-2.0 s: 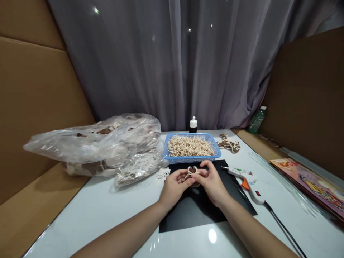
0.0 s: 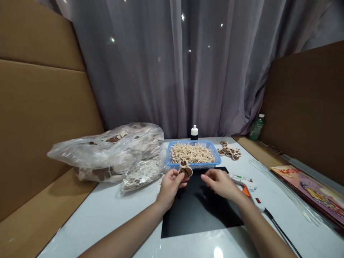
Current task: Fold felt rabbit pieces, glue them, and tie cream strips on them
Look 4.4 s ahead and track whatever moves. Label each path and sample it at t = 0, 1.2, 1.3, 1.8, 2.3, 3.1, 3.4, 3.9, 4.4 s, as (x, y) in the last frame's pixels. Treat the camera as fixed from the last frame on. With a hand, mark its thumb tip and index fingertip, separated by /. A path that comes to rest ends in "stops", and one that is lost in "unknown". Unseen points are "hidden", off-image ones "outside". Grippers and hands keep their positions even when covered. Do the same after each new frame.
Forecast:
brown felt rabbit with cream bow: (185, 171) (192, 187) (193, 187) (194, 193) (195, 185) (193, 182) (192, 181) (189, 177) (196, 183)
white hot glue gun with orange trigger: (248, 188) (248, 188) (248, 188) (248, 188) (248, 188) (247, 185) (246, 184) (215, 165) (215, 169)
left hand: (185, 174)/(183, 176) (191, 180)/(191, 182) (193, 181)/(192, 183) (193, 183)/(189, 179) (198, 187)/(190, 176) (193, 182)/(187, 178) (194, 184)/(194, 180) (192, 178)/(189, 176) (198, 184)/(190, 175)
right hand: (205, 178)/(209, 184) (193, 184)/(194, 185) (194, 183)/(194, 185) (197, 181)/(196, 187) (200, 177)/(199, 181) (249, 189)/(256, 199) (247, 191)/(253, 198) (206, 177)/(206, 176) (201, 180)/(205, 180)

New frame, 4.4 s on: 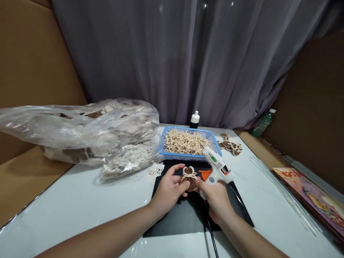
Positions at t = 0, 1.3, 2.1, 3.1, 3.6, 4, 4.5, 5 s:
brown felt rabbit with cream bow: (190, 178) (174, 162) (174, 163) (173, 163) stops
white hot glue gun with orange trigger: (217, 167) (207, 183) (207, 182) (207, 181) (207, 179) stops
left hand: (192, 180)/(184, 168) (177, 165)/(179, 165) (177, 166)/(180, 165) (175, 165)/(179, 166) (176, 164)/(178, 164) (176, 163)/(177, 163) (177, 163)/(177, 161) (177, 162)/(176, 160)
right hand: (196, 176)/(200, 176) (199, 191)/(199, 198) (202, 193)/(200, 199) (202, 193)/(201, 199) (202, 192)/(201, 197) (203, 191)/(201, 195) stops

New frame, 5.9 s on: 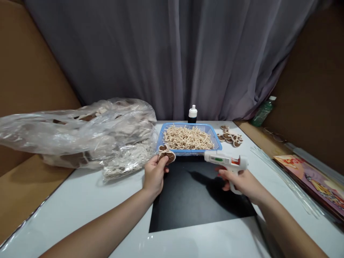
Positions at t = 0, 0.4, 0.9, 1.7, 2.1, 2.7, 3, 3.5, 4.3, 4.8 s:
brown felt rabbit with cream bow: (167, 154) (161, 144) (141, 135) (161, 148) (167, 148) (179, 158) (182, 160) stops
white hot glue gun with orange trigger: (226, 163) (241, 170) (236, 173) stops
small white label: hidden hidden hidden hidden (179, 176) (189, 166) (190, 165) (186, 168) stops
left hand: (169, 157)/(169, 155) (162, 149)/(164, 150) (141, 141)/(145, 143) (163, 152)/(168, 149) (166, 152)/(172, 155) (178, 163)/(176, 162) (180, 166)/(179, 161) (182, 168)/(180, 164) (183, 171)/(181, 165) (181, 169)/(179, 164)
right hand: (218, 173)/(217, 170) (235, 166)/(246, 182) (183, 172)/(187, 176) (144, 198)/(142, 200) (179, 175)/(176, 173) (192, 165)/(193, 165) (193, 164)/(194, 165) (189, 168)/(192, 169) (189, 166)/(199, 168) (195, 163)/(193, 161)

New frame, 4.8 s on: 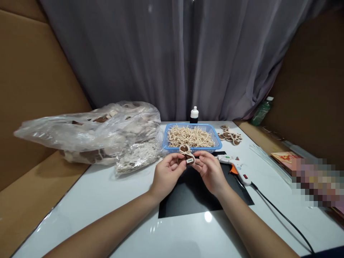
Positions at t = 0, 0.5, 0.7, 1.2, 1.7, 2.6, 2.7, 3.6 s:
brown felt rabbit with cream bow: (187, 156) (187, 157) (186, 158) (186, 159) (186, 160) (183, 159) (183, 159) (195, 169)
small white label: (190, 161) hidden hidden hidden hidden (186, 165) (187, 165) (198, 177)
left hand: (186, 162)/(183, 158) (188, 166)/(185, 161) (186, 164)/(184, 161) (185, 164)/(182, 161) (186, 166)/(184, 163) (185, 163)/(180, 162) (186, 164)/(181, 162) (195, 177)/(189, 167)
right hand: (198, 156)/(196, 155) (191, 160)/(189, 164) (189, 162)/(190, 165) (189, 162)/(189, 166) (188, 162)/(188, 165) (188, 162)/(188, 166) (189, 161)/(189, 166) (201, 175)/(201, 181)

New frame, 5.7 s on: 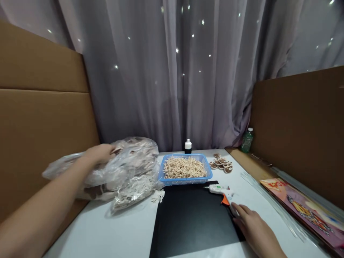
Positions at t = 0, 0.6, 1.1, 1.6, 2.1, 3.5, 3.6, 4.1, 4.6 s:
plain brown felt rabbit piece: hidden (183, 198) (180, 203) (182, 214) (180, 215) (182, 214) (182, 213) (187, 203) (191, 201)
left hand: (121, 142)/(113, 148) (180, 197)/(180, 185) (179, 204)/(185, 201) (182, 221)/(184, 210) (178, 220)/(182, 219) (178, 216)/(179, 211) (177, 216)/(178, 209) (184, 208)/(184, 201) (189, 203)/(189, 199)
right hand: (239, 216)/(233, 204) (205, 196)/(202, 189) (183, 207)/(189, 211) (184, 205)/(186, 206) (183, 206)/(185, 207) (186, 183)/(187, 191) (186, 190)/(189, 198) (193, 215)/(187, 220) (196, 220)/(189, 225)

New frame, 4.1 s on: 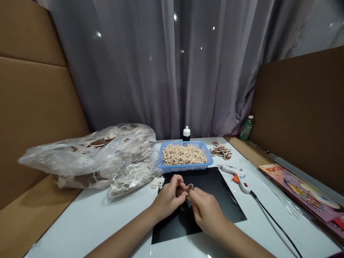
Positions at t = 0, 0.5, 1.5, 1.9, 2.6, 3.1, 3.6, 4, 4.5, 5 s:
plain brown felt rabbit piece: (188, 189) (192, 186) (197, 185) (195, 184) (192, 181) (192, 180) (193, 178) (193, 178) stops
left hand: (184, 194)/(184, 187) (190, 188)/(189, 185) (196, 190)/(195, 189) (191, 190)/(191, 188) (193, 182)/(189, 181) (192, 193)/(193, 193) (190, 182)/(192, 184) stops
right hand: (194, 200)/(188, 205) (197, 205)/(191, 210) (194, 172)/(197, 176) (194, 185)/(192, 192) (197, 176)/(199, 179) (195, 181)/(195, 190) (199, 177)/(196, 179) (192, 179)/(194, 189) (190, 181)/(195, 190) (197, 181)/(196, 178)

